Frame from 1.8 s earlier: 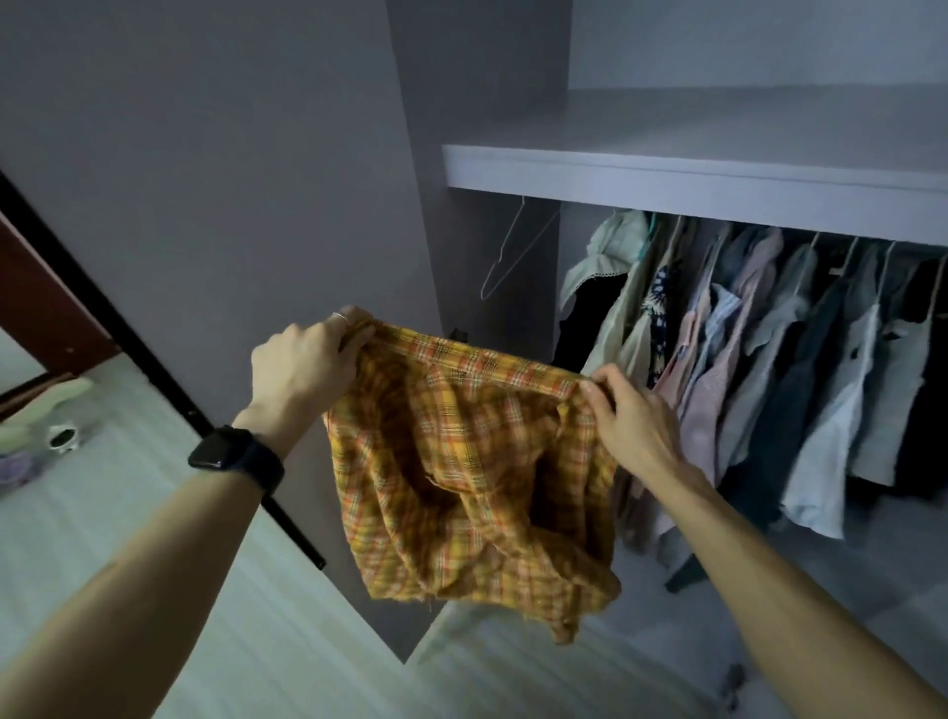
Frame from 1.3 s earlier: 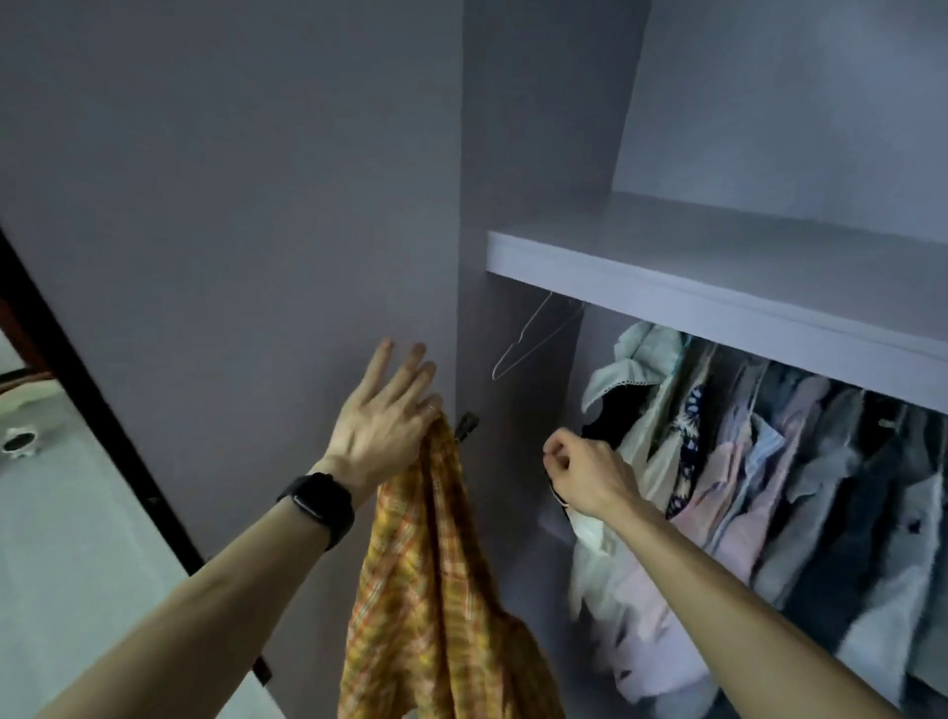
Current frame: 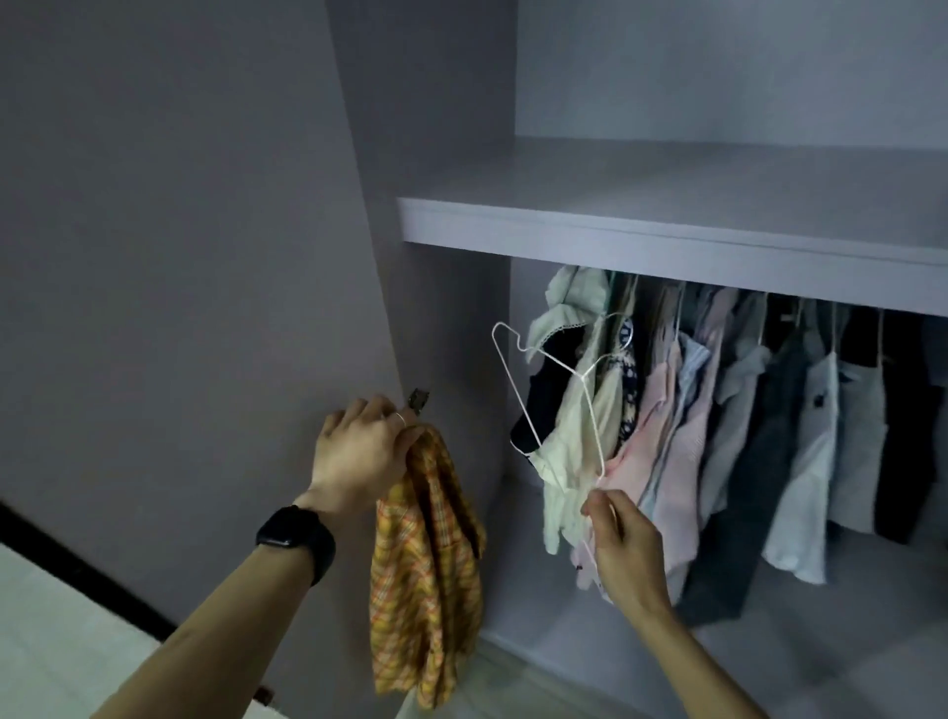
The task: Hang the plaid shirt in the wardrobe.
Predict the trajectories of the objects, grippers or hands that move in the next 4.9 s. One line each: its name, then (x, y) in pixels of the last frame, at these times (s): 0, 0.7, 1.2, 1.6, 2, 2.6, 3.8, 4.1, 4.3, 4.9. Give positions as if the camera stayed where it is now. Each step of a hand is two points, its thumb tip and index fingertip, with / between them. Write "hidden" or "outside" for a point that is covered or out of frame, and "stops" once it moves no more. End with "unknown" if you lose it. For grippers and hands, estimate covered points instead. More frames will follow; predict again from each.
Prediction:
yellow plaid shirt: (425, 563) (495, 677) outside (485, 701) (437, 661) (462, 600) (495, 633) (497, 597) (498, 562) (474, 418)
white wire hanger: (570, 422) (620, 659) (582, 659) (545, 513) (471, 465) (426, 437) (491, 472) (499, 433) (489, 389) (505, 277)
left hand: (413, 425)/(408, 425) (417, 452)/(394, 473) (533, 585)/(498, 581) (481, 477)/(477, 457) (393, 437)/(394, 413) (345, 408)/(352, 381) (454, 440)/(455, 413) (427, 452)/(429, 418) (410, 421)/(414, 386) (398, 408)/(396, 364)
right hand: (587, 496)/(581, 515) (605, 599)/(604, 633) (530, 553)/(524, 577) (582, 527)/(600, 527) (533, 518)/(539, 511) (595, 341)/(590, 350) (547, 473)/(549, 480) (537, 461)/(544, 478) (506, 431)/(513, 448) (501, 306)/(512, 304)

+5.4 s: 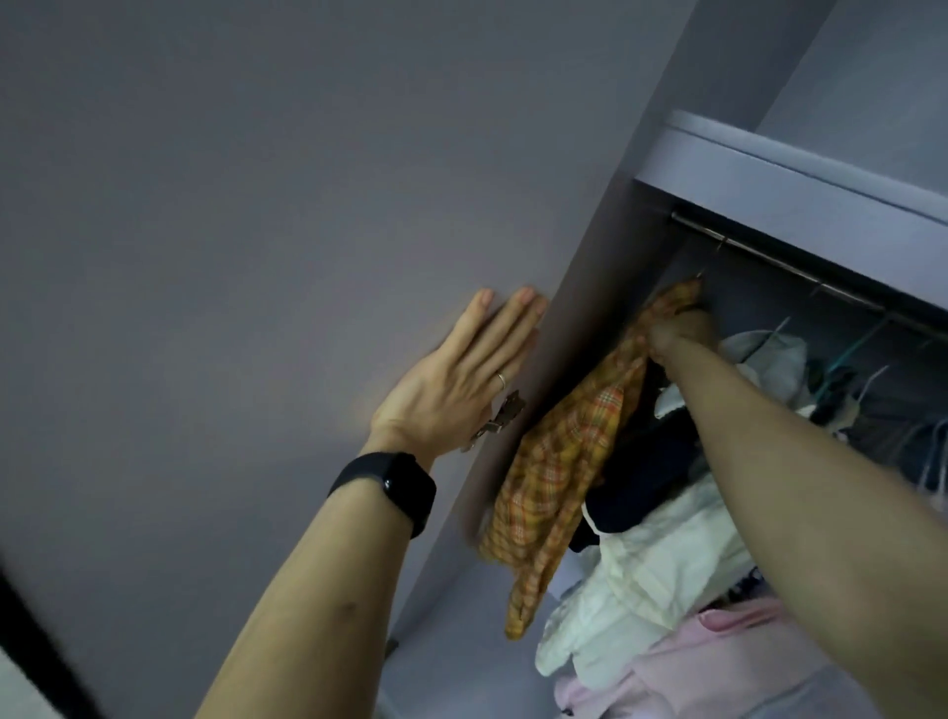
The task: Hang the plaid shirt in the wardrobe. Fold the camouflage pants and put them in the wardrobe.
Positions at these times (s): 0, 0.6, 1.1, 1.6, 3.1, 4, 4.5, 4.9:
yellow plaid shirt: (575, 445) (671, 415) (671, 415) hidden hidden hidden hidden hidden
left hand: (503, 391)/(542, 321) (481, 497)/(506, 415) outside unknown
right hand: (656, 311)/(660, 327) (598, 530)/(586, 501) outside unknown

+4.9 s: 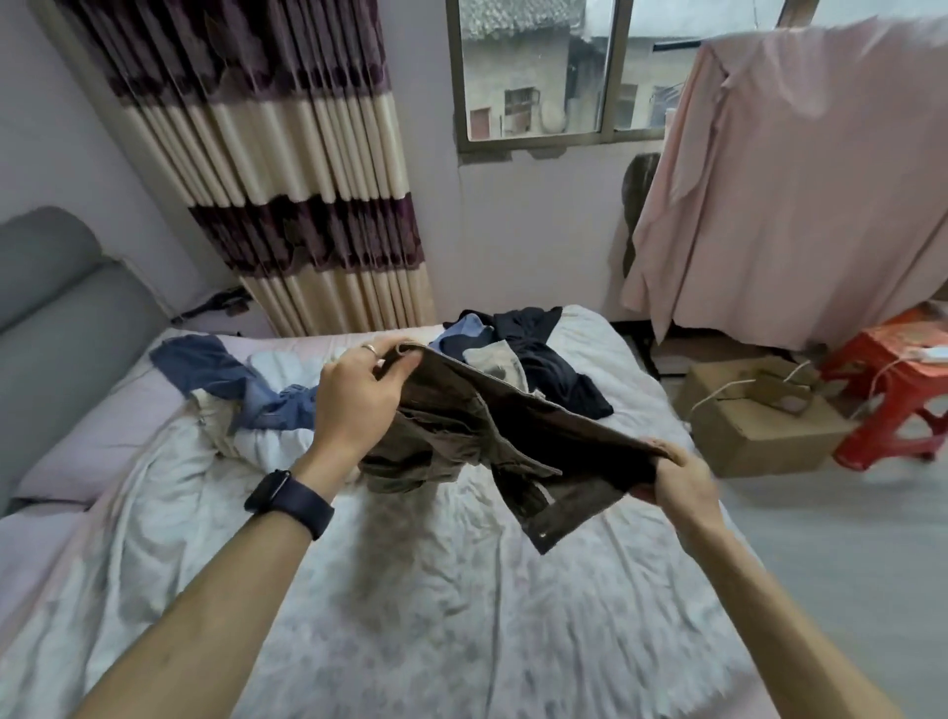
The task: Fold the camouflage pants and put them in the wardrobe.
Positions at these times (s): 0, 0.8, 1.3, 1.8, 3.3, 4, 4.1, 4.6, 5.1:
camouflage cargo pants: (489, 430) hidden hidden outside (514, 495) (552, 576) (557, 583) (548, 598) (511, 587)

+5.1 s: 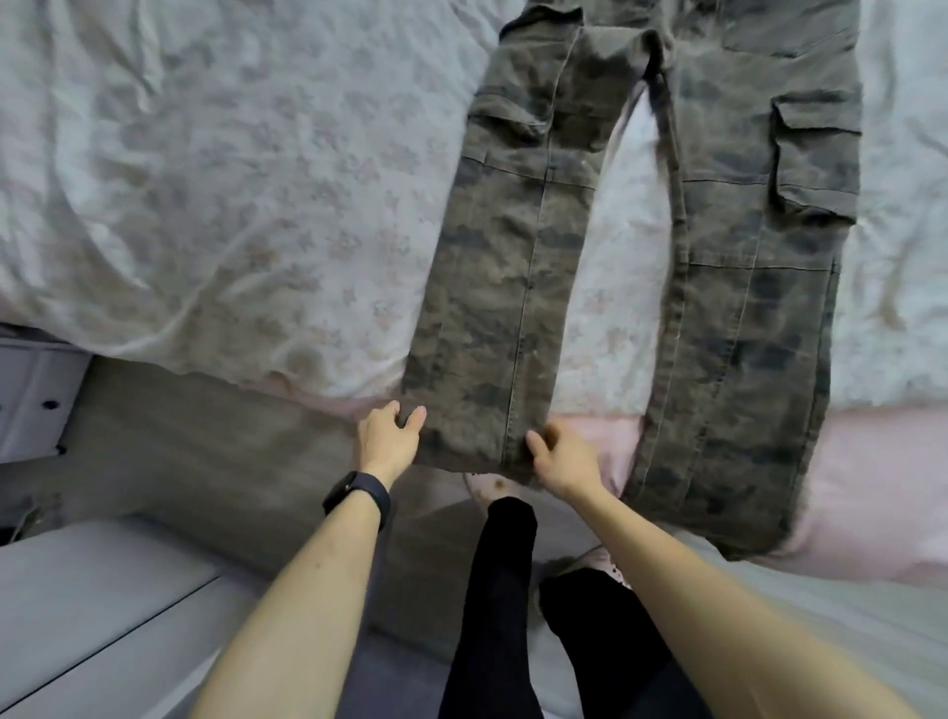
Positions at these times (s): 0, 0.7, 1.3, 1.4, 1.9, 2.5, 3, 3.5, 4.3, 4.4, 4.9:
camouflage cargo pants: (622, 178) (633, 200) (658, 188) (658, 189) (663, 178) (566, 170) (540, 177) (542, 221) (543, 213) (543, 213) (557, 179)
left hand: (418, 407)/(393, 405) (623, 392)/(601, 353) (815, 408)/(762, 385) (793, 423)/(761, 388) (688, 406)/(677, 393) (418, 377)/(428, 369) (449, 381)/(423, 412) (434, 493)/(424, 474) (488, 249)/(483, 228) (496, 199)/(492, 180) (569, 45)/(579, 12)
right hand: (529, 434)/(537, 450) (741, 330)/(754, 330) (840, 199)/(834, 221) (834, 193)/(835, 215) (822, 140)/(837, 139) (506, 129)/(520, 120) (498, 376)/(525, 382) (480, 542)/(491, 536) (581, 286)/(593, 285) (591, 237)/(605, 238) (660, 116)/(646, 118)

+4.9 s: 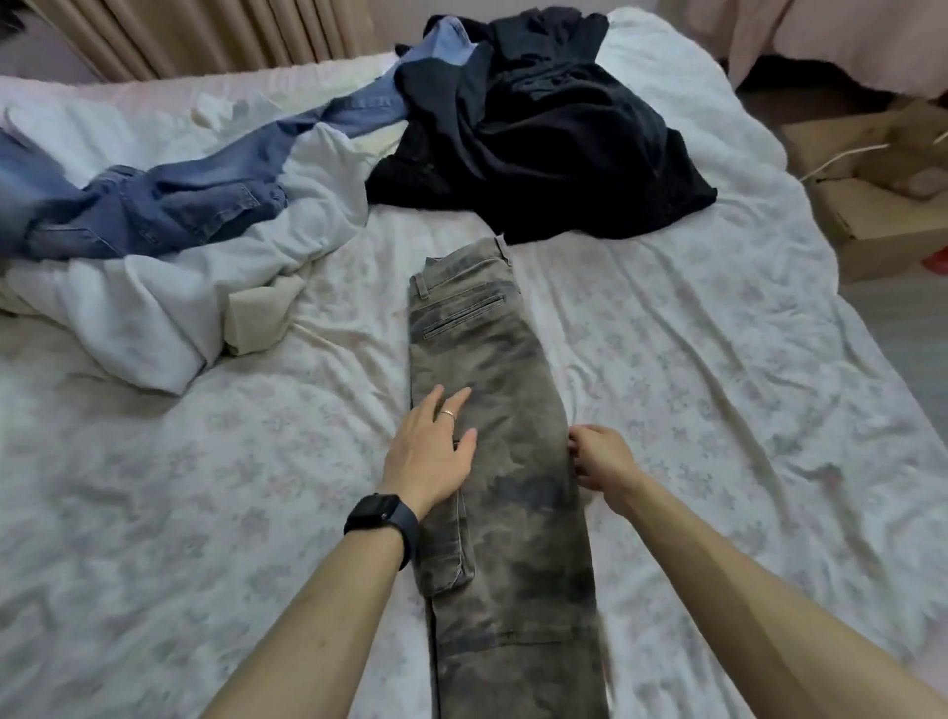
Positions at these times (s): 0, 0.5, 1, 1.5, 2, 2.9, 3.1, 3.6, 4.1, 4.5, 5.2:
camouflage cargo pants: (511, 541) (509, 529) (524, 530) (502, 558) (503, 522) (498, 464) (508, 494) (508, 494) (502, 485) (494, 493) (510, 560)
left hand: (471, 425)/(465, 386) (458, 435)/(463, 398) (461, 439)/(467, 404) (458, 437)/(467, 402) (438, 324)/(409, 332) (438, 272)/(422, 280) (446, 291)/(427, 264) (492, 453)/(482, 405) outside outside outside
right hand: (574, 439)/(565, 449) (565, 470)/(551, 475) (557, 396)/(548, 416) (600, 420)/(598, 437) (538, 332)/(537, 341) (515, 255)/(527, 264) (513, 273)/(535, 252) (511, 511)/(524, 458) outside outside outside

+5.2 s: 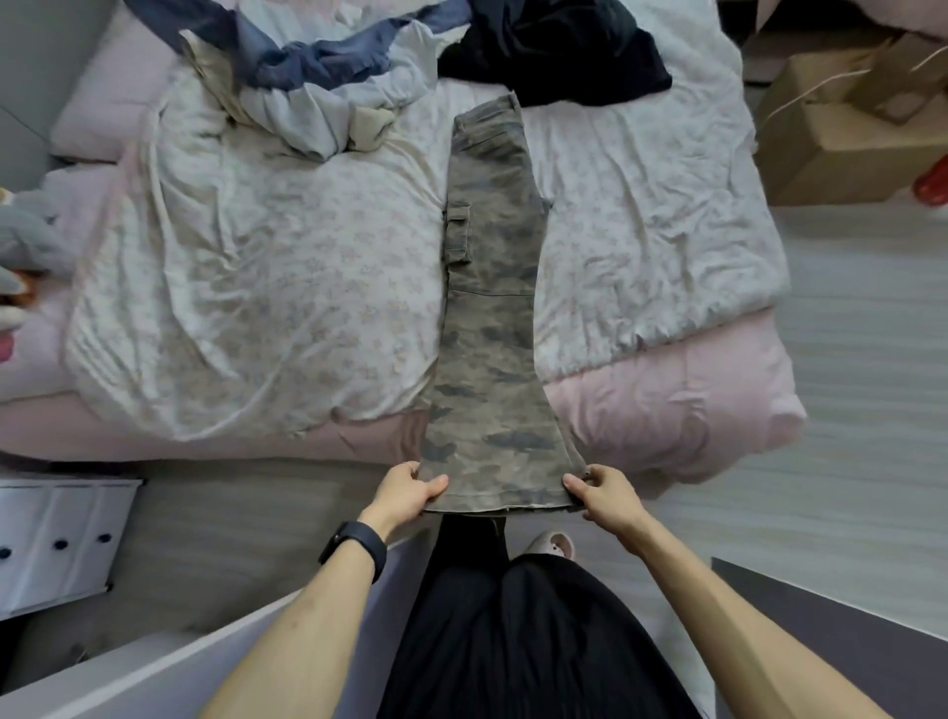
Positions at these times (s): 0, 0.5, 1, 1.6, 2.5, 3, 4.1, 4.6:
camouflage cargo pants: (493, 311) (492, 303) (492, 305) (493, 308) (491, 249) (493, 265) (492, 198) (484, 180)
left hand: (448, 475)/(437, 471) (447, 471)/(428, 460) (444, 471)/(444, 481) (414, 474)/(444, 467) (426, 164)/(414, 159) (441, 185)/(438, 192) (442, 97)/(436, 102) (491, 184)/(486, 164)
right hand: (564, 477)/(567, 485) (575, 483)/(579, 465) (588, 453)/(590, 484) (584, 470)/(561, 470) (546, 164)/(552, 169) (532, 193)/(535, 193) (522, 88)/(525, 93) (497, 155)/(504, 135)

